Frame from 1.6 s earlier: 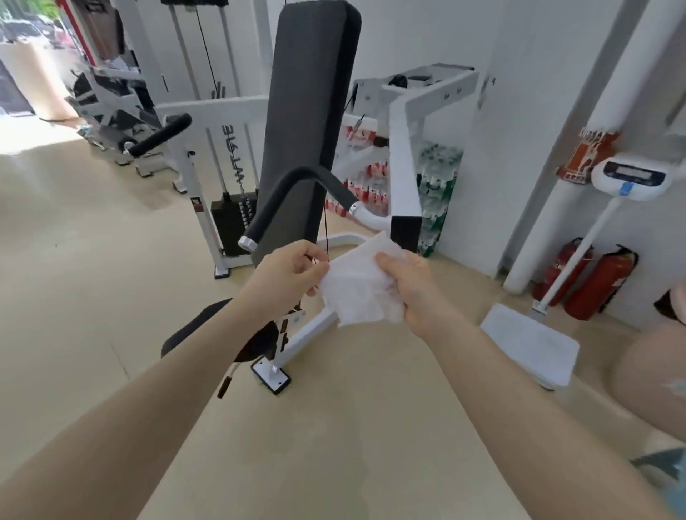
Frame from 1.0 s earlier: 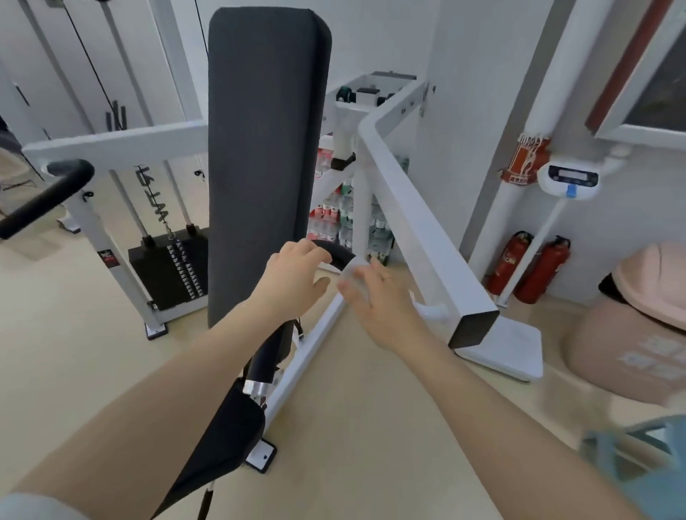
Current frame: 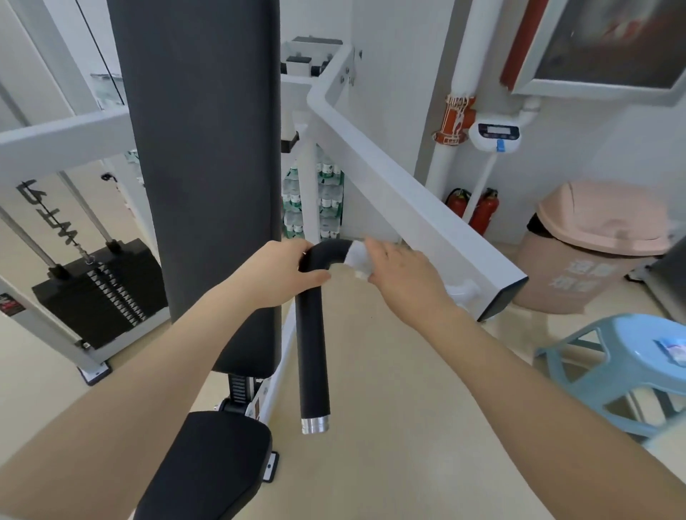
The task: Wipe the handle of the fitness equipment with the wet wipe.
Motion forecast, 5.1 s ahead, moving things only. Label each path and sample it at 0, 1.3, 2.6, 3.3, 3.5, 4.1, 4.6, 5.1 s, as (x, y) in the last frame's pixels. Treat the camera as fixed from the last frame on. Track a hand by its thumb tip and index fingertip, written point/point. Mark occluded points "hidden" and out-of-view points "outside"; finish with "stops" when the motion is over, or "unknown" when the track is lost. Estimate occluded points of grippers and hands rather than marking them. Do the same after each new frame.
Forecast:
white wet wipe: (358, 258) (305, 300) (305, 368) (314, 354) (312, 345) (306, 271) (329, 265) (350, 259)
left hand: (330, 268)/(319, 262) (289, 277)/(299, 285) (287, 284)/(300, 303) (257, 266)/(284, 281) (246, 271)/(268, 280) (274, 277)/(297, 271) (318, 277)/(311, 262) (315, 269)/(313, 264)
right hand: (373, 268)/(369, 239) (307, 303)/(314, 281) (288, 327)/(283, 332) (277, 331)/(284, 308) (285, 337)/(302, 320) (297, 254)/(307, 258) (320, 240)/(323, 242) (374, 270)/(357, 228)

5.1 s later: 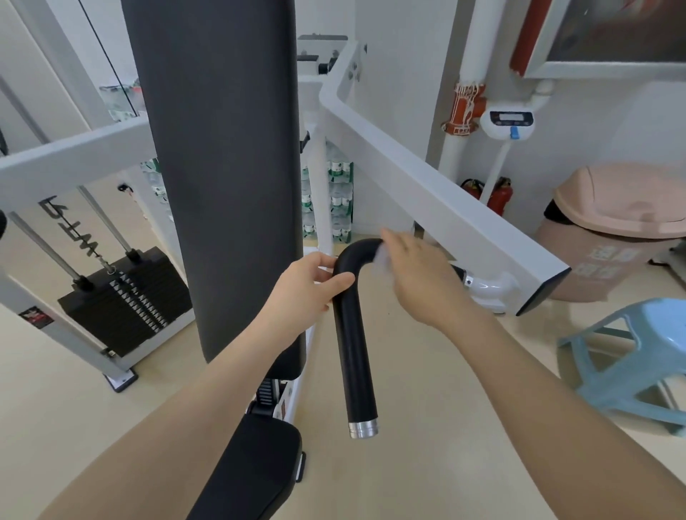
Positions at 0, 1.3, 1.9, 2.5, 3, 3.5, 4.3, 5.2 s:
white wet wipe: (382, 257) hidden (345, 328) (347, 311) (354, 317) (333, 262) (359, 249) (343, 296)
left hand: (350, 270)/(346, 265) (279, 275)/(301, 270) (311, 282)/(326, 270) (317, 296)/(331, 302) (315, 292)/(328, 301) (301, 279)/(322, 269) (351, 272)/(354, 236) (304, 292)/(320, 282)
right hand: (407, 267)/(387, 225) (336, 327)/(327, 334) (333, 349)/(362, 307) (336, 342)/(355, 291) (320, 395)/(354, 392) (337, 246)/(334, 247) (365, 256)/(364, 231) (335, 351)/(311, 315)

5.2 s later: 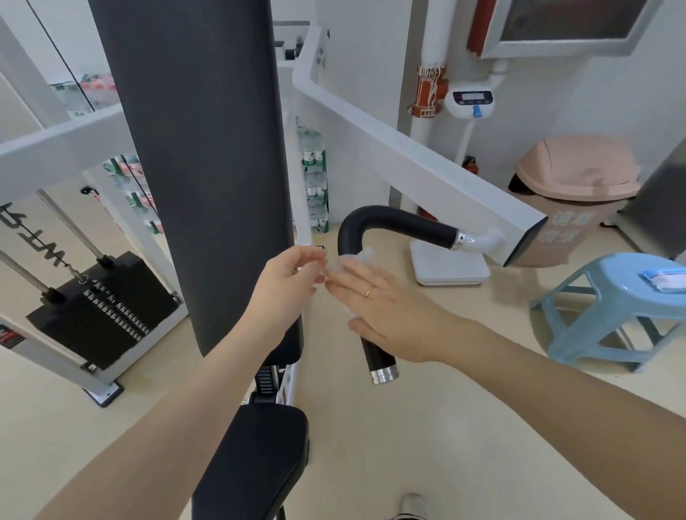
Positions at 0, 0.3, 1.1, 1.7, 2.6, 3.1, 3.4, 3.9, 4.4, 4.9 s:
white wet wipe: (352, 261) (353, 298) (103, 498) outside outside outside outside (5, 240) outside outside
left hand: (314, 260)/(327, 250) (334, 283)/(346, 266) (74, 467)/(86, 466) outside outside outside outside outside outside outside
right hand: (349, 311)/(323, 282) (357, 324)/(377, 271) (98, 448)/(99, 449) outside outside outside outside outside/(16, 246) outside outside

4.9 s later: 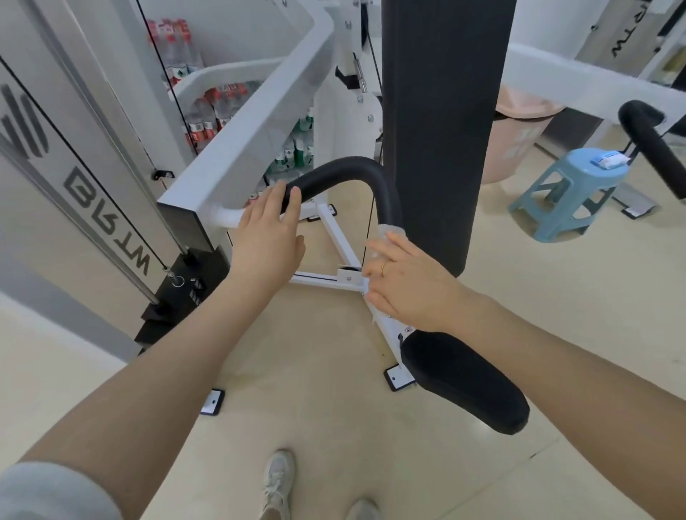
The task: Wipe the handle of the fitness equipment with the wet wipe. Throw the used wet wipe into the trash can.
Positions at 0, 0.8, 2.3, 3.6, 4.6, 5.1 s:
white wet wipe: (386, 240) (391, 242) hidden (392, 259) (528, 243) outside
left hand: (294, 236)/(290, 189) (284, 240)/(286, 199) (245, 195)/(261, 181) (284, 212)/(289, 183) (531, 210)/(550, 231) outside
right hand: (369, 290)/(386, 300) (380, 249)/(404, 247) (277, 199)/(262, 193) (368, 314)/(383, 304) (527, 214)/(519, 204) outside

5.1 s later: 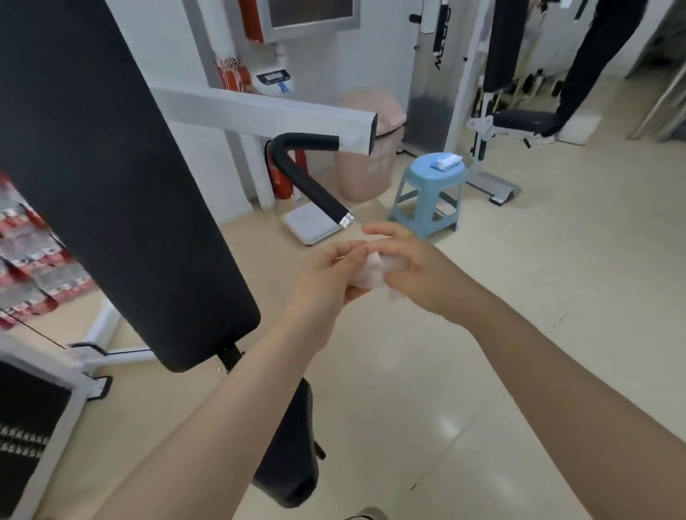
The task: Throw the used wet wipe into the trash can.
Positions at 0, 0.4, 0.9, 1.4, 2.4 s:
white wet wipe: (375, 269) (459, 157) (438, 95) (391, 72) hidden
left hand: (364, 248)/(378, 250) (449, 148)/(451, 149) (435, 93)/(439, 95) (389, 74)/(388, 73) (352, 118)/(354, 119)
right hand: (379, 271)/(347, 250) (466, 150)/(467, 141) (441, 94)/(436, 92) (393, 78)/(394, 74) (368, 127)/(365, 131)

